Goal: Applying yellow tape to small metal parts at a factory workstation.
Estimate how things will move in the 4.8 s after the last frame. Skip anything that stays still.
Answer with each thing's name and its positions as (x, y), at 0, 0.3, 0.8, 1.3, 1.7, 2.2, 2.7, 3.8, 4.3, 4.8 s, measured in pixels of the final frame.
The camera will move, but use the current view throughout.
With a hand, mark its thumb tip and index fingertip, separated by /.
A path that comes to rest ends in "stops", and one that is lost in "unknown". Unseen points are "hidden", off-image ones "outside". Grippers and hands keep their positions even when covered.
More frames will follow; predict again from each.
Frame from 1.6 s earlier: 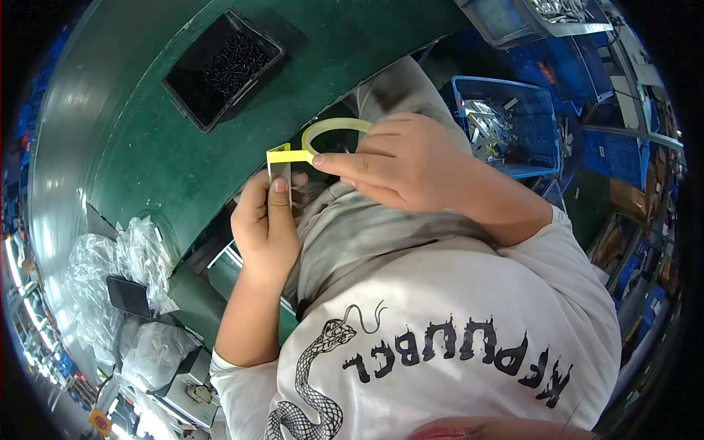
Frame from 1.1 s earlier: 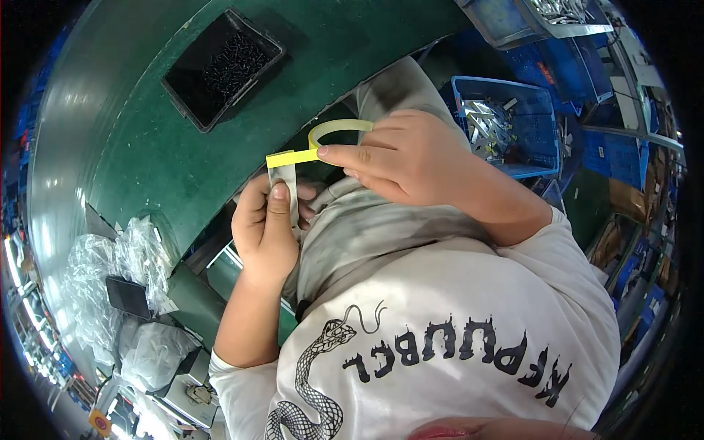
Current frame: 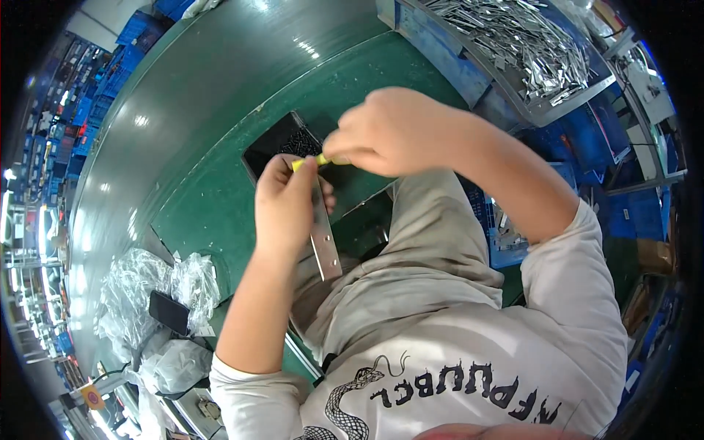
yellow tape roll: (350, 156) (347, 124) (342, 114) (344, 113) (365, 125) stops
flat metal strip: (320, 223) (318, 195) (310, 184) (302, 189) (305, 238) (448, 231) hidden hidden hidden hidden
flat metal strip: hidden hidden hidden hidden hidden hidden hidden hidden (373, 279) (376, 227)
left hand: (312, 158)/(313, 166) (303, 136)/(307, 144) (297, 132)/(303, 136) (292, 134)/(297, 141) (281, 181)/(306, 177) (409, 261)/(388, 183) (316, 239)/(323, 235) (355, 263)/(350, 253) (381, 293)/(382, 281) (349, 265)/(337, 234)
right hand: (350, 161)/(341, 155) (332, 127)/(325, 131) (323, 118)/(317, 125) (335, 120)/(328, 120) (371, 164)/(355, 155) (445, 251)/(442, 244) (565, 94)/(568, 93) (546, 40)/(545, 35) (377, 284)/(369, 278) (419, 206)/(405, 200)

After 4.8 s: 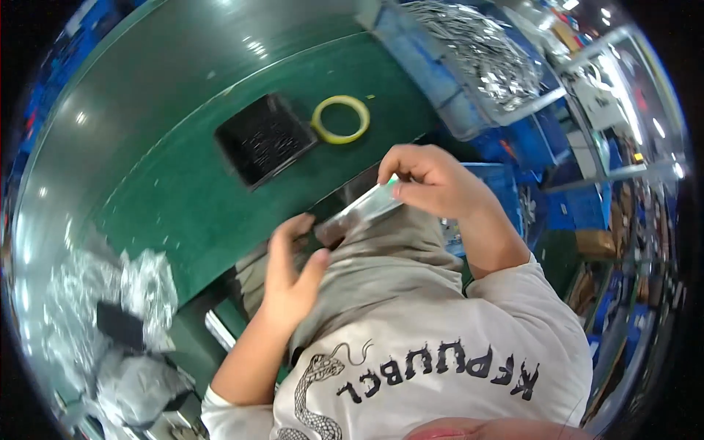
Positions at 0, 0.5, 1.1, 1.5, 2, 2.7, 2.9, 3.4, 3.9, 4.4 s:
yellow tape roll: (341, 120) (341, 120) (341, 120) (341, 120) (356, 130) (351, 238) (350, 238) (348, 238) (345, 238) (341, 242)
flat metal strip: (359, 211) (548, 100) (529, 85) (333, 269) (310, 258) (318, 271) (318, 269) (316, 271) (316, 272) (319, 281)
left hand: (325, 255)/(310, 223) (321, 260)/(306, 229) (320, 261)/(312, 235) (340, 275)/(335, 260) (313, 244)/(322, 249) (324, 251)/(327, 255) (324, 252)/(327, 255) (323, 250)/(327, 251) (323, 248)/(329, 254) (315, 250)/(326, 268)
right hand: (400, 190)/(389, 183) (520, 84)/(524, 78) (555, 94)/(557, 90) (342, 264)/(338, 254) (360, 156)/(361, 147) (375, 253)/(373, 244) (374, 254)/(371, 245) (370, 255)/(367, 244) (368, 255)/(366, 245) (363, 263)/(361, 251)

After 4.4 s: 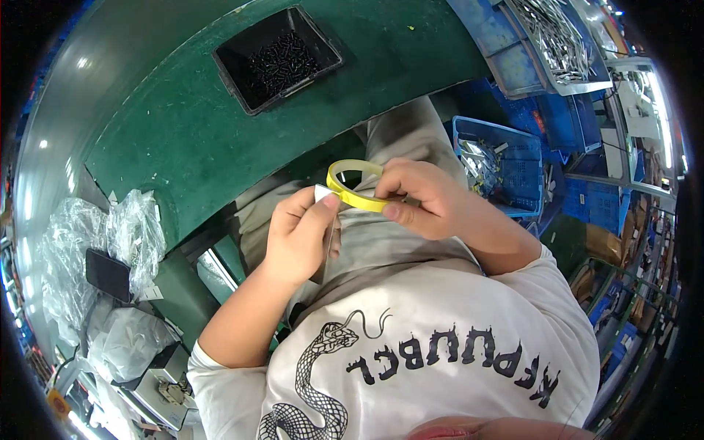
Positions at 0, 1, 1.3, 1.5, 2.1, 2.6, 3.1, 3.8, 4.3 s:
yellow tape roll: (360, 185) (374, 176) (373, 174) (372, 175) (371, 175) (370, 173) (368, 178) (371, 36) (353, 29)
flat metal strip: (327, 229) (311, 212) (316, 215) (315, 215) (308, 209) (313, 209) (316, 219) (293, 110) (279, 93)
left hand: (326, 191)/(337, 214) (313, 181)/(316, 178) (316, 183)/(315, 184) (324, 191)/(314, 185) (311, 185)/(308, 180) (311, 183)/(312, 181) (317, 181)/(321, 185) (298, 32)/(304, 47) (288, 29)/(293, 40)
right hand: (383, 214)/(382, 199) (385, 202)/(365, 177) (385, 199)/(360, 176) (385, 200)/(360, 177) (379, 206)/(356, 179) (379, 202)/(354, 175) (377, 200)/(351, 185) (352, 31)/(328, 33) (330, 20)/(310, 28)

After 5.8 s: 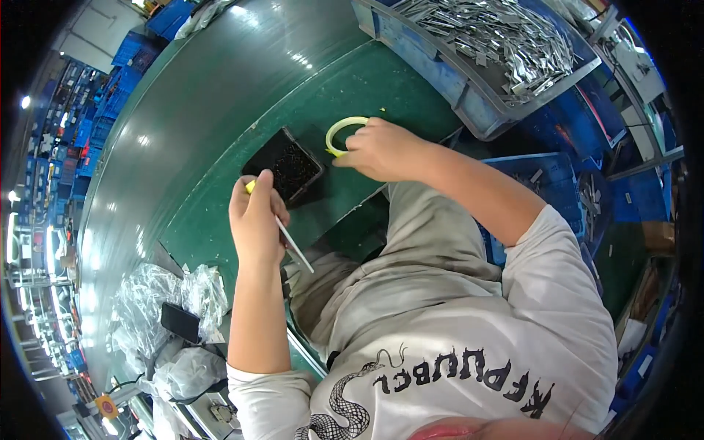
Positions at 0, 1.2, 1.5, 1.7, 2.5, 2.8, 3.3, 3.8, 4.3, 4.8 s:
yellow tape roll: (351, 139) (353, 144) (353, 144) (353, 144) (353, 144) (353, 144) (353, 144) (358, 144) (365, 240) (362, 247)
flat metal strip: hidden hidden hidden hidden (495, 99) (503, 67) (378, 247) (328, 256) (339, 279) (341, 283)
left hand: (262, 171)/(269, 182) (346, 271)/(328, 237) (353, 271)/(345, 253) (349, 270)/(340, 252) (354, 270)/(347, 254) (354, 273)/(348, 257) (372, 289)/(355, 256) (330, 251)/(338, 250) (339, 258)/(345, 263) (344, 264)/(349, 265)
right hand: (353, 161)/(338, 158) (563, 138)/(568, 134) (528, 67)/(536, 65) (517, 93)/(525, 84) (506, 100)/(509, 91) (524, 76)/(518, 65) (401, 265)/(397, 249) (367, 172)/(368, 157) (385, 254)/(387, 245) (381, 263)/(382, 252)

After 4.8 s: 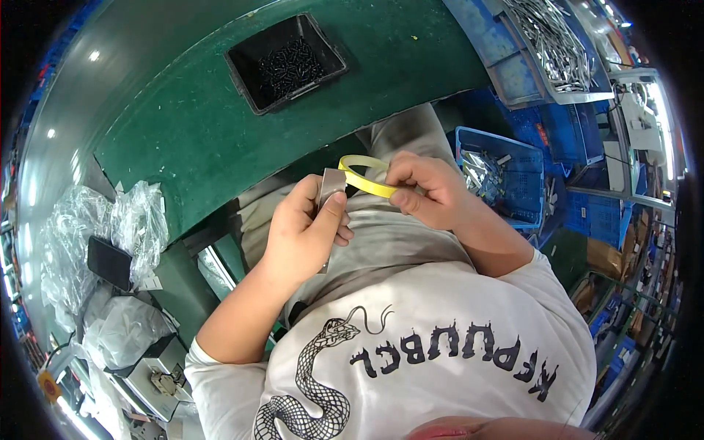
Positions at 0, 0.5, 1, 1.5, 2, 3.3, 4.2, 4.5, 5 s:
yellow tape roll: (370, 176) (366, 180) (356, 181) (364, 169) (363, 165) (365, 162) (367, 162) (365, 165) (379, 98)
flat metal strip: (330, 217) (328, 220) (326, 233) (312, 211) (312, 208) (308, 201) (313, 203) (315, 214) (313, 172)
left hand: (340, 193)/(343, 196) (340, 191)/(345, 200) (333, 192)/(337, 214) (324, 204)/(334, 194) (318, 186)/(322, 187) (311, 183)/(320, 174) (308, 184)/(324, 180) (309, 187)/(325, 189) (318, 109)/(320, 127)
right hand: (392, 199)/(390, 188) (387, 202)/(385, 190) (377, 211)/(379, 197) (368, 206)/(370, 189) (365, 200)/(370, 181) (368, 200)/(373, 181) (369, 199)/(375, 182) (367, 200)/(372, 183) (384, 120)/(361, 106)

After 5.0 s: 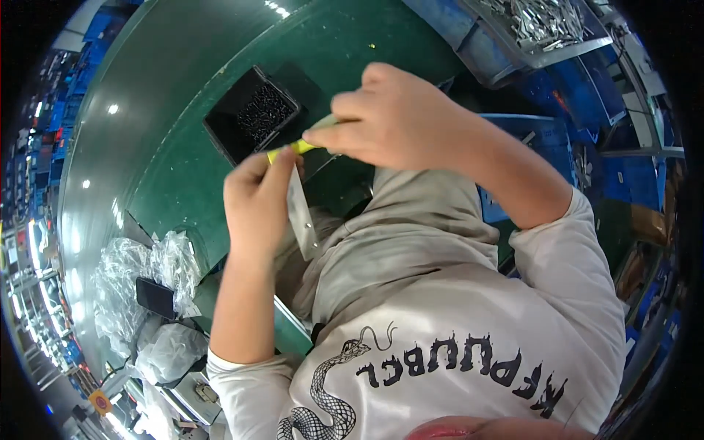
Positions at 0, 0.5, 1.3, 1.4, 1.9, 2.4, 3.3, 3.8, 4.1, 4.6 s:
yellow tape roll: (336, 128) (303, 72) (310, 72) (315, 71) (339, 72) stops
flat metal strip: (297, 207) (270, 148) (273, 139) (274, 137) (259, 167) (287, 215) (414, 159) hidden hidden hidden
left hand: (287, 152)/(296, 165) (256, 87)/(262, 96) (259, 84)/(261, 95) (258, 84)/(261, 94) (211, 121)/(237, 121) (256, 184)/(293, 177) (370, 223)/(347, 165) (339, 232)/(328, 203) (332, 226)/(325, 218) (320, 218)/(315, 222)
right hand: (346, 146)/(319, 141) (294, 69)/(284, 78) (305, 74)/(286, 80) (308, 76)/(289, 82) (342, 104)/(323, 100) (344, 101)/(325, 82) (420, 193)/(429, 189) (571, 76)/(573, 72) (514, 11)/(517, 7) (516, 29)/(522, 27)

